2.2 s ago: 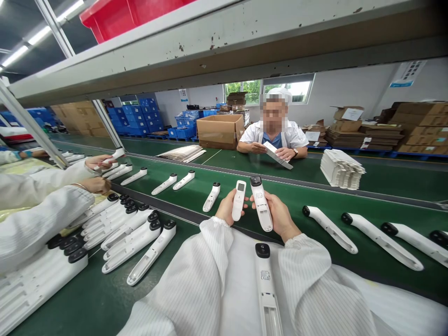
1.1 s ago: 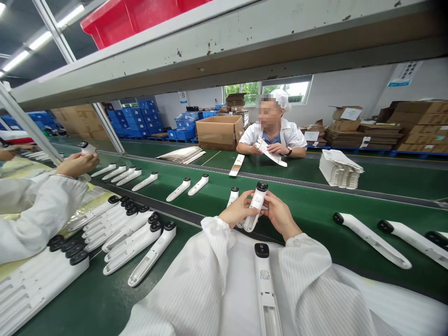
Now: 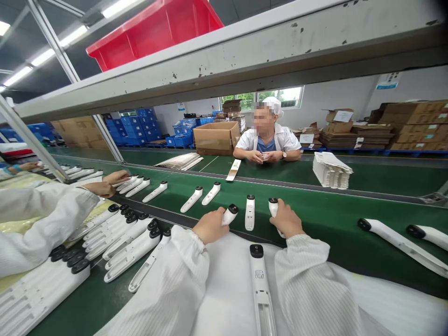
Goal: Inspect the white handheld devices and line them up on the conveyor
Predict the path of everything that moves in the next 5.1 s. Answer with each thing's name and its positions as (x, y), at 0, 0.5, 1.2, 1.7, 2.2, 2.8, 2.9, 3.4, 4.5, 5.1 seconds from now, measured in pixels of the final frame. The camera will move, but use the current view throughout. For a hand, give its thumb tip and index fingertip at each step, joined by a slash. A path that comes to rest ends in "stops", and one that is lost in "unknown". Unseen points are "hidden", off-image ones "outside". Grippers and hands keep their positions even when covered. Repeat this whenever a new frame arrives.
white handheld thermometer: (275, 215) (279, 206) (289, 203) (337, 224) stops
white handheld thermometer: (230, 216) (165, 262) (155, 273) stops
white handheld thermometer: (250, 213) (250, 213) (264, 201) (264, 201) (273, 208) (306, 216) (314, 219) (381, 236) stops
white handheld thermometer: (211, 193) (211, 193) (211, 193) (211, 193) (250, 199) (260, 198) (260, 198) (268, 206) (306, 220) (306, 220)
white handheld thermometer: (192, 199) (192, 199) (192, 199) (192, 199) (192, 199) (192, 199) (201, 200) (243, 203) (267, 206) (285, 213)
white handheld thermometer: (155, 191) (155, 191) (155, 191) (155, 191) (155, 191) (155, 191) (155, 191) (155, 191) (241, 204) (262, 201)
left hand: (225, 227)/(225, 219) (175, 245)/(166, 247) (263, 211)/(262, 201) (256, 198)/(257, 193) (245, 203)/(248, 201) (257, 201)/(255, 199) (253, 203)/(249, 199) (242, 199)/(249, 201) (239, 197)/(246, 198) (266, 242)/(255, 234)
right hand: (274, 219)/(277, 205) (266, 200)/(266, 197) (281, 198)/(280, 199) (261, 200)/(260, 195) (269, 202)/(269, 208) (259, 200)/(256, 196) (260, 199)/(257, 196) (269, 206)/(270, 209) (268, 208)/(268, 206) (264, 193)/(260, 196)

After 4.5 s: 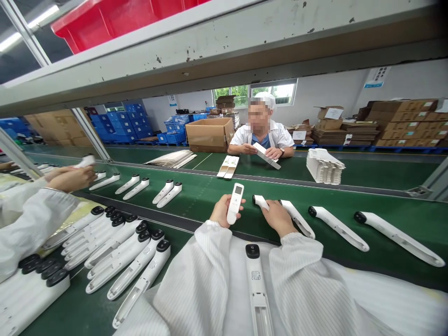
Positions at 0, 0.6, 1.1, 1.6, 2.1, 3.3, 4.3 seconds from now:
white handheld thermometer: (262, 203) (282, 211) (305, 219) stops
white handheld thermometer: (235, 203) (259, 200) (266, 199) (260, 205) outside stops
white handheld thermometer: (257, 289) (257, 289) (258, 281) (238, 215) (240, 206) hidden (416, 245)
white handheld thermometer: (170, 194) (170, 194) (170, 194) (170, 194) (170, 194) (241, 202) (252, 200)
white handheld thermometer: (163, 191) (163, 191) (163, 191) (163, 191) (163, 191) (163, 191) (229, 202)
left hand: (233, 194)/(240, 195) (263, 241)/(251, 233) (266, 254)/(267, 246) (235, 194)/(243, 196) (240, 195)/(240, 191) (242, 196)/(243, 196) (228, 202)/(233, 196)
right hand: (263, 205)/(263, 203) (260, 190)/(255, 193) (277, 183)/(260, 189) (259, 194)/(256, 198) (246, 204)/(247, 200) (248, 200)/(247, 197) (262, 187)/(249, 196)

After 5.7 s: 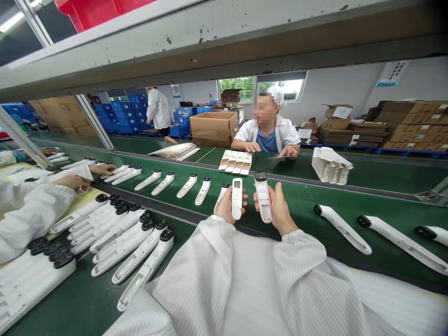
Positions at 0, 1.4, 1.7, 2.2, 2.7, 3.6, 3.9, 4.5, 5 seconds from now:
white handheld thermometer: (263, 197) (423, 243) stops
white handheld thermometer: (237, 199) (272, 202) (280, 200) (441, 245) stops
white handheld thermometer: (222, 194) (251, 196) (255, 200) (277, 196) (275, 201) (401, 245) stops
white handheld thermometer: (203, 191) (203, 191) (203, 191) (244, 194) (252, 199) (270, 200) (277, 203) (303, 215) (303, 215)
white handheld thermometer: (187, 186) (187, 186) (187, 186) (187, 186) (187, 186) (245, 198) (255, 197) (263, 204) (276, 208)
white handheld thermometer: (163, 184) (163, 184) (163, 184) (163, 184) (163, 184) (163, 184) (163, 184) (238, 195) (252, 195)
left hand: (233, 186)/(245, 190) (252, 205)/(251, 193) (253, 193)/(253, 187) (250, 207)/(248, 193) (248, 192)/(256, 195) (240, 192)/(249, 193) (253, 194)/(253, 192) (236, 198)/(239, 192) (249, 193)/(248, 190)
right hand: (277, 182)/(255, 185) (266, 194)/(263, 197) (276, 199)/(276, 197) (269, 187)/(261, 190) (272, 200)/(273, 198) (264, 201)/(266, 202) (259, 193)/(256, 192) (258, 200)/(258, 202) (253, 196)/(248, 193)

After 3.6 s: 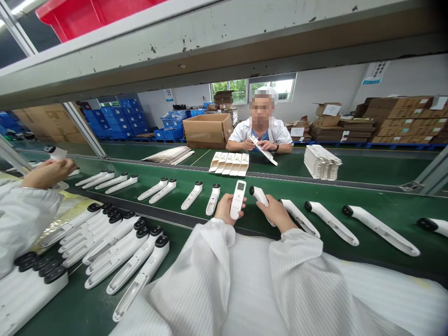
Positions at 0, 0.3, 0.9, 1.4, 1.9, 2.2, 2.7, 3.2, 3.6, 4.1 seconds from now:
white handheld thermometer: (262, 201) (279, 205) (372, 232) stops
white handheld thermometer: (238, 200) (247, 198) (255, 204) (300, 211) (391, 225) stops
white handheld thermometer: (213, 199) (213, 199) (231, 197) (243, 197) (245, 202) (253, 202) (294, 211) (395, 231) stops
white handheld thermometer: (192, 195) (192, 195) (192, 195) (192, 195) (227, 195) (232, 200) (241, 201) (252, 210) (281, 217) (350, 234)
white handheld thermometer: (162, 190) (162, 190) (162, 190) (162, 190) (162, 190) (162, 190) (162, 190) (223, 199) (238, 199) (242, 205)
white handheld thermometer: (153, 189) (153, 189) (153, 189) (153, 189) (153, 189) (153, 189) (153, 189) (153, 189) (153, 189) (224, 194)
left hand: (234, 194)/(243, 195) (246, 195)/(246, 193) (230, 200)/(233, 194) (242, 195)/(241, 191) (227, 204)/(227, 195) (230, 193)/(239, 194) (228, 195)/(228, 191) (224, 196)/(232, 194) (240, 195)/(241, 192) (224, 201)/(225, 194)
right hand: (258, 202)/(260, 203) (251, 194)/(250, 193) (252, 201)/(252, 203) (246, 197)/(242, 194) (249, 198)/(243, 199) (258, 202)/(256, 202) (245, 198)/(241, 197) (252, 204)/(252, 206) (243, 197)/(241, 194) (247, 197)/(243, 202)

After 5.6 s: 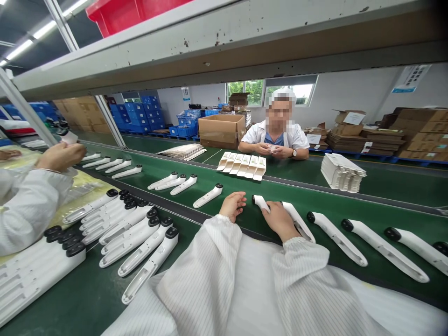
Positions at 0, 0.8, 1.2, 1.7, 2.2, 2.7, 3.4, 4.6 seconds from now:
white handheld thermometer: (262, 204) outside stops
white handheld thermometer: (208, 195) (243, 197) (244, 198) (256, 202) (255, 205) (265, 207) outside outside
white handheld thermometer: (184, 184) (184, 184) (184, 184) (184, 184) (222, 190) (241, 197) (259, 200) hidden
white handheld thermometer: (170, 182) (170, 182) (170, 182) (170, 182) (170, 182) (170, 182) (170, 182) (257, 201)
left hand: (243, 195)/(245, 194) (238, 189)/(250, 191) (241, 187)/(253, 193) (248, 195)/(249, 195) (224, 198)/(221, 189) (237, 193)/(244, 193) (240, 194)/(241, 190) (249, 198)/(249, 192)
right hand: (265, 207)/(265, 204) (262, 201)/(257, 200) (262, 200)/(258, 199) (253, 204)/(251, 198) (257, 198)/(252, 203) (260, 205)/(261, 207) (257, 200)/(254, 199) (254, 201)/(252, 198)

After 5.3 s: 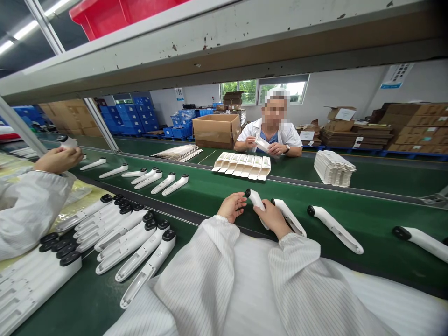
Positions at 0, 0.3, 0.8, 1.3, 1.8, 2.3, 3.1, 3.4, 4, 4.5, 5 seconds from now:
white handheld thermometer: (257, 205) (292, 214) (441, 252) stops
white handheld thermometer: (176, 185) (176, 185) (176, 185) (176, 185) (176, 185) (176, 185) (229, 190) (245, 194) (267, 202) (269, 205) (273, 200)
white handheld thermometer: (163, 183) (163, 183) (163, 183) (163, 183) (163, 183) (163, 183) (163, 183) (163, 183) (163, 183) (242, 194) (256, 204)
left hand: (242, 195)/(244, 194) (242, 195)/(243, 194) (249, 204)/(251, 204) (251, 203)/(250, 205) (254, 207)/(255, 207) (259, 209)/(261, 211) (233, 200)/(231, 189) (241, 193)/(247, 191) (260, 197)/(260, 194) (237, 204)/(237, 194) (249, 192)/(258, 197)
right hand: (255, 206)/(256, 206) (248, 207)/(244, 205) (235, 223)/(234, 224) (239, 240)/(233, 234) (241, 228)/(240, 232) (248, 224)/(247, 228) (259, 214)/(256, 215) (263, 206)/(260, 204) (261, 203)/(259, 197) (271, 194)/(260, 199) (273, 208)/(272, 205)

